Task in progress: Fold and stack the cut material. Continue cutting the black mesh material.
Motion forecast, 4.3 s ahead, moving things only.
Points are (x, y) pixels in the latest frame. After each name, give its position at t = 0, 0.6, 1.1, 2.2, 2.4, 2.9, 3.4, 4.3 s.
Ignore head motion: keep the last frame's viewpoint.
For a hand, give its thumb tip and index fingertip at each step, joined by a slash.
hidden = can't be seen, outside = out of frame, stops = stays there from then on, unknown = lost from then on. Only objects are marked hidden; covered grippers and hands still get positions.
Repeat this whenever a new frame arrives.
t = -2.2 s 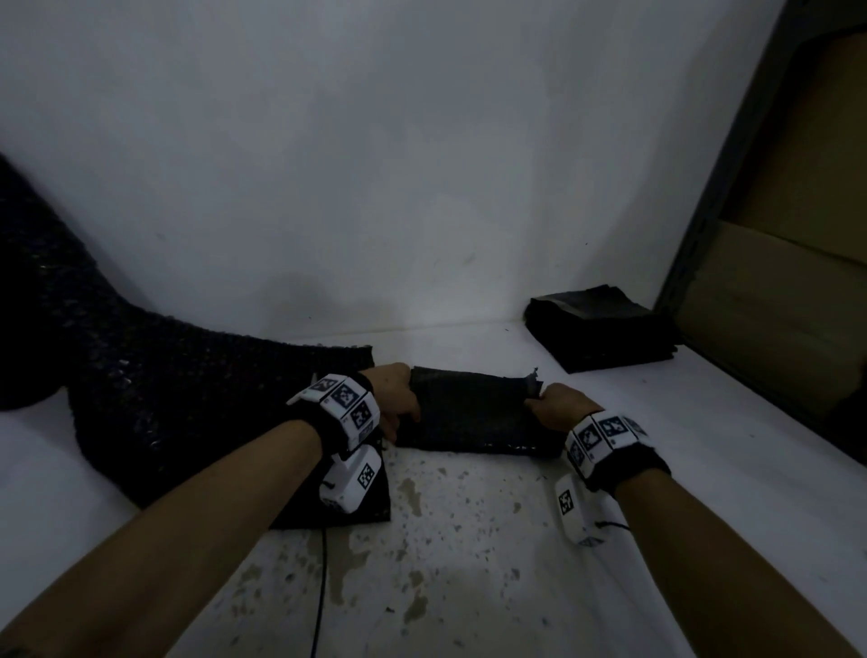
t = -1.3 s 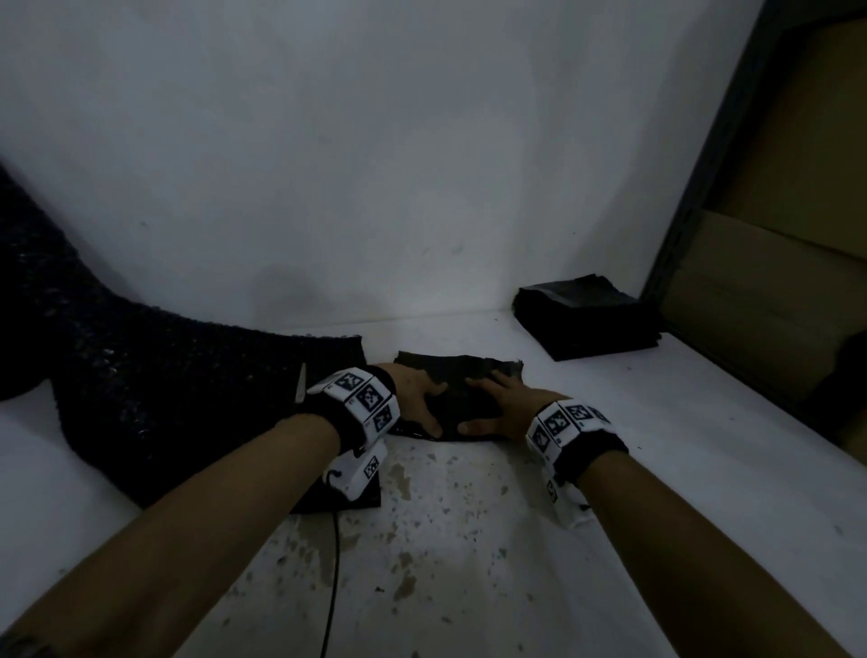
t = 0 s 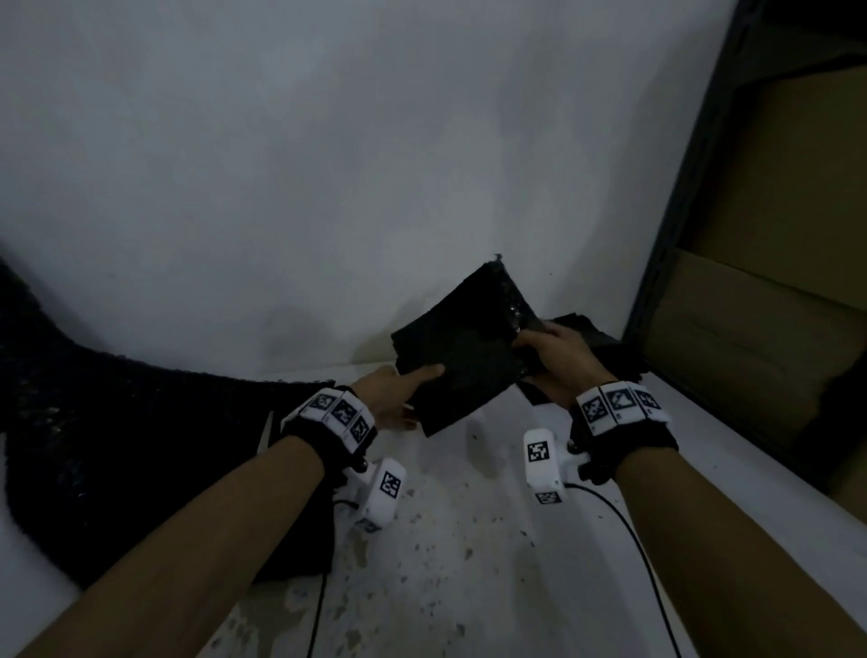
folded black mesh piece: (469, 347) (562, 326) (559, 330) (548, 339) (546, 339) (548, 348) (545, 340) (553, 337)
roll of black mesh: (135, 454) (135, 454) (135, 454) (135, 454) (135, 454) (135, 454) (135, 454) (27, 407)
black-handled scissors: (266, 437) (266, 437) (266, 437) (266, 437) (266, 437) (266, 437) (266, 437) (262, 460)
left hand: (444, 370)/(431, 385) (531, 343)/(520, 335) (540, 342)/(522, 339) (570, 363)/(546, 331) (571, 372)/(545, 331) (572, 381)/(531, 334) (546, 364)/(514, 341) (198, 508)/(181, 494)
right hand: (516, 344)/(510, 333) (613, 326)/(637, 303) (578, 335)/(605, 344) (554, 342)/(554, 330) (548, 342)/(549, 327) (541, 339)/(552, 330) (549, 332)/(555, 316) (242, 502)/(234, 470)

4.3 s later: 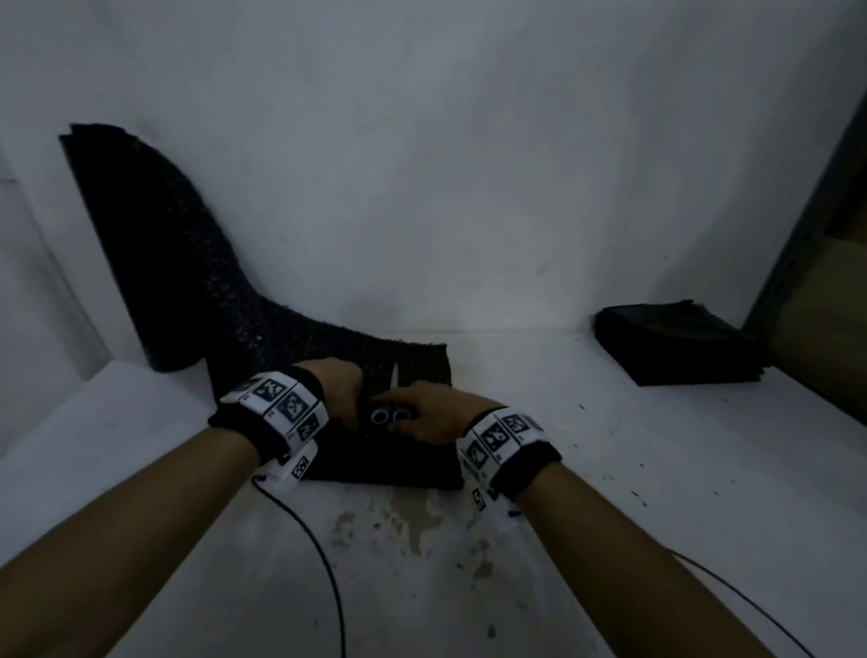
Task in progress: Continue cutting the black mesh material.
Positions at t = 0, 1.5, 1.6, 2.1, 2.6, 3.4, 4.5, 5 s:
roll of black mesh: (244, 332) (302, 312) (304, 313) (306, 318) stops
black-handled scissors: (392, 402) (545, 379) (546, 379) (547, 376) (554, 381) (536, 382) (557, 397) (548, 422)
left hand: (355, 427)/(339, 416) (432, 455)/(438, 379) (450, 435)/(444, 381) (468, 435)/(485, 404) (474, 435)/(490, 400) (486, 446)/(496, 398) (487, 440)/(496, 427) (509, 445)/(495, 445)
right hand: (388, 427)/(377, 403) (527, 444)/(540, 389) (519, 419)/(541, 388) (549, 391)/(550, 390) (552, 394)/(566, 385) (542, 402)/(557, 389) (554, 420)/(566, 428) (545, 428)/(537, 457)

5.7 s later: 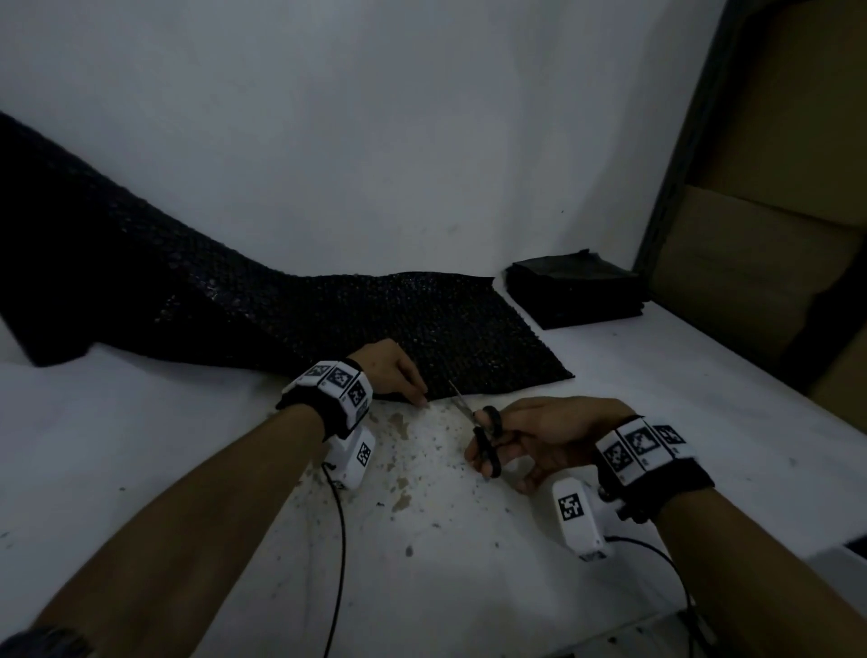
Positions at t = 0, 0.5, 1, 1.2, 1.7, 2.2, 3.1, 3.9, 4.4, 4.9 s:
black-handled scissors: (477, 425) (464, 416) (466, 417) (466, 408) (454, 393) (455, 392) (442, 371) (443, 372) (434, 362) (435, 360)
left hand: (429, 401)/(426, 392) (428, 402)/(424, 395) (424, 400)/(420, 396) (426, 400)/(420, 396) (423, 384)/(420, 385) (423, 382)/(419, 383) (419, 375)/(414, 378) (420, 380)/(412, 347) (411, 378)/(411, 355) (405, 360)/(404, 341)
right hand: (472, 413)/(469, 460) (457, 400)/(452, 443) (461, 411)/(455, 436) (456, 396)/(453, 439) (442, 382)/(443, 425) (440, 383)/(441, 416) (429, 365)/(434, 397) (429, 366)/(434, 400) (419, 358)/(431, 393) (422, 361)/(432, 392)

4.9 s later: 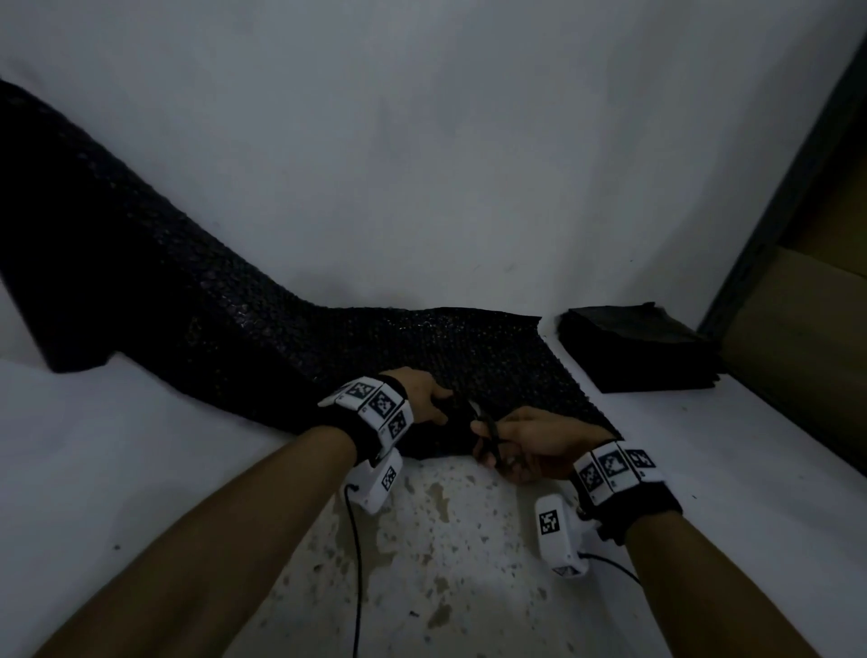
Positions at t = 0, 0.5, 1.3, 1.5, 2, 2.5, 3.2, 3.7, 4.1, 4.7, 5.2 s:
roll of black mesh: (244, 339) (243, 337) (242, 337) (239, 338) (240, 339) (240, 342) (242, 341) (241, 343) (242, 343) (234, 334) (230, 302)
black-handled scissors: (485, 425) (483, 421) (471, 406) (474, 405) (467, 394) (471, 391) (466, 382) (458, 371) (462, 376) (461, 364) (469, 370)
left hand: (448, 415)/(447, 389) (444, 412)/(449, 378) (445, 413)/(450, 380) (444, 408)/(447, 377) (442, 411)/(445, 380) (444, 411)/(445, 377) (438, 389)/(434, 355) (436, 392)/(434, 362) (438, 389)/(436, 357) (417, 284)/(397, 281) (439, 263)/(428, 275)
right hand: (471, 425)/(478, 461) (468, 417)/(472, 449) (454, 403)/(465, 430) (459, 404)/(467, 431) (451, 390)/(463, 420) (457, 392)/(463, 409) (450, 378)/(465, 403) (443, 365)/(454, 394) (449, 374)/(456, 392) (456, 378)/(456, 391) (474, 397)/(457, 397)

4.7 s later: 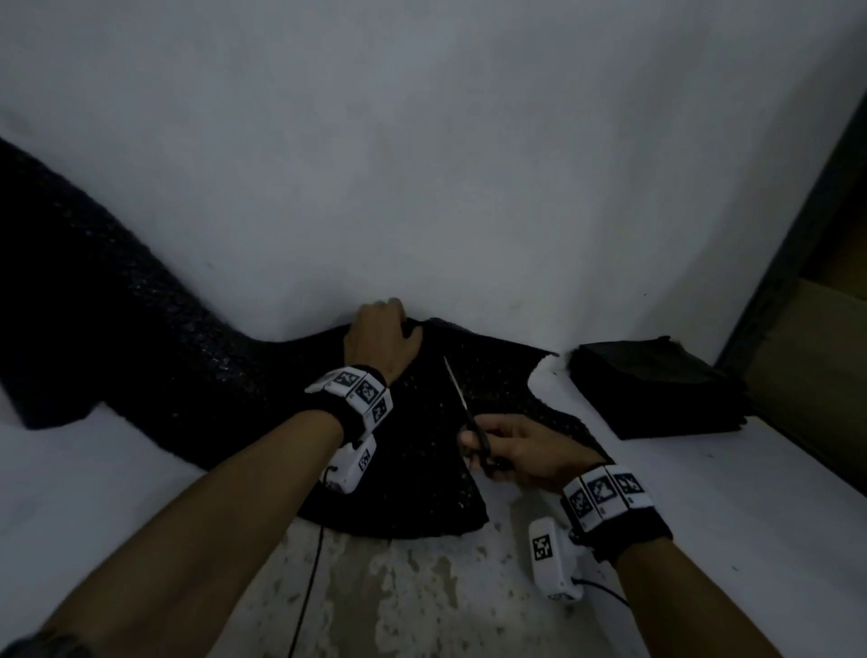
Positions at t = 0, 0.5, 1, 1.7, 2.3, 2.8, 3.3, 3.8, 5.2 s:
roll of black mesh: (224, 387) (218, 355) (200, 335) (187, 344) (185, 348) (187, 345) (167, 352) (161, 348) (170, 369)
black-handled scissors: (469, 417) (479, 426) (485, 430) (482, 399) (473, 412) (472, 398) (465, 396) (463, 390) (478, 359)
left hand: (420, 327)/(399, 323) (443, 307)/(432, 319) (438, 284)/(430, 306) (441, 278)/(443, 299) (434, 281)/(437, 306) (438, 291)/(443, 310) (404, 323)/(427, 317) (413, 327)/(433, 321) (413, 339)/(420, 317)
right hand: (465, 434)/(465, 447) (484, 457)/(466, 455) (490, 473)/(469, 462) (486, 420)/(458, 427) (468, 445)/(450, 442) (469, 427)/(447, 426) (465, 426)/(442, 422) (459, 421)/(441, 423) (453, 382)/(467, 384)

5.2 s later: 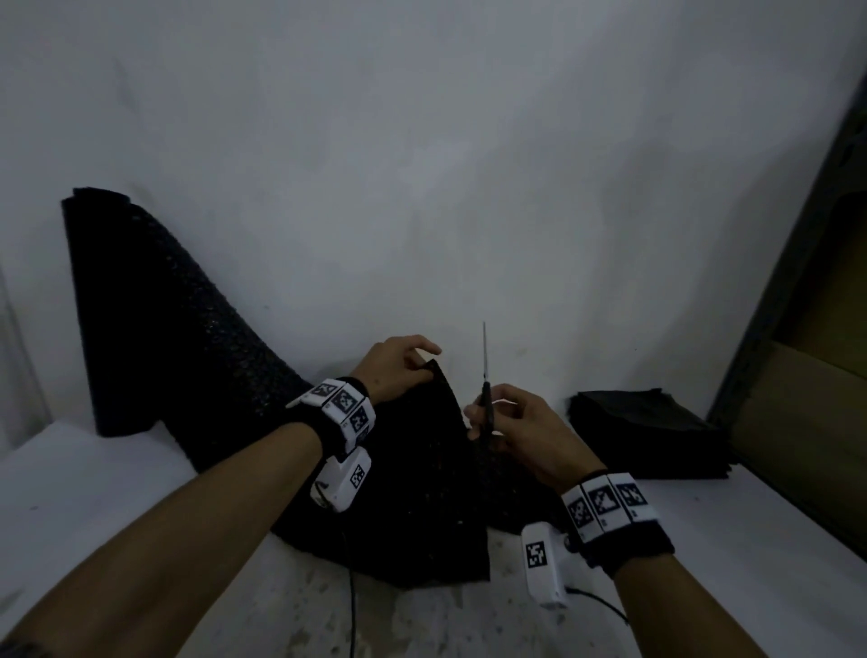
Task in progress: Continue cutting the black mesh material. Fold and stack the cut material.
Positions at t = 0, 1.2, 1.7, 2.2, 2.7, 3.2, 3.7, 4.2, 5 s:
roll of black mesh: (237, 387) (249, 414) (272, 433) (292, 438) stops
black-handled scissors: (486, 389) (421, 477) (473, 602) (457, 604) stops
cut black mesh piece: (512, 495) (533, 478) (561, 482) (559, 493) (577, 531) (552, 483) (557, 512) (563, 522) (559, 513)
left hand: (433, 374)/(439, 357) (440, 517)/(413, 494) (474, 628)/(448, 597) (486, 584)/(453, 547) (543, 535)/(526, 515) (492, 475)/(456, 471) (503, 504)/(483, 503) (516, 528)/(488, 516) (500, 510)/(485, 500)
right hand: (465, 406)/(476, 411) (523, 537)/(530, 498) (572, 532)/(575, 515) (559, 517)/(569, 527) (572, 488)/(568, 502) (595, 511)/(586, 495) (596, 521)/(608, 533) (637, 547)/(633, 549) (625, 544)/(638, 545)

